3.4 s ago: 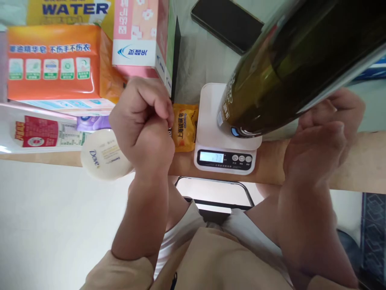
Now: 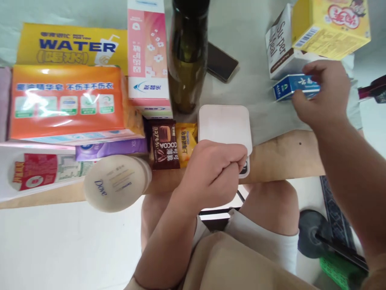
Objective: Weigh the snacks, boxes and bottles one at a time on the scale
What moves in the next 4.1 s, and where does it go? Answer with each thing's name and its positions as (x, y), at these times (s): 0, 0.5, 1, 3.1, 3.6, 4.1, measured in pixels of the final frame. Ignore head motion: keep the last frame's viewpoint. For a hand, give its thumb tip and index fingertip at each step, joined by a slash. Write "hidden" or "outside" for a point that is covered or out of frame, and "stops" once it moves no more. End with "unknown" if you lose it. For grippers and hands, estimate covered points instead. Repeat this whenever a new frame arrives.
blue Yunnan Baiyao toothpaste box: (302, 86) hidden hidden (233, 128) (233, 128) (230, 127)
left hand: (224, 168)/(224, 180) (242, 154)/(246, 163) (299, 159)/(298, 148) unknown

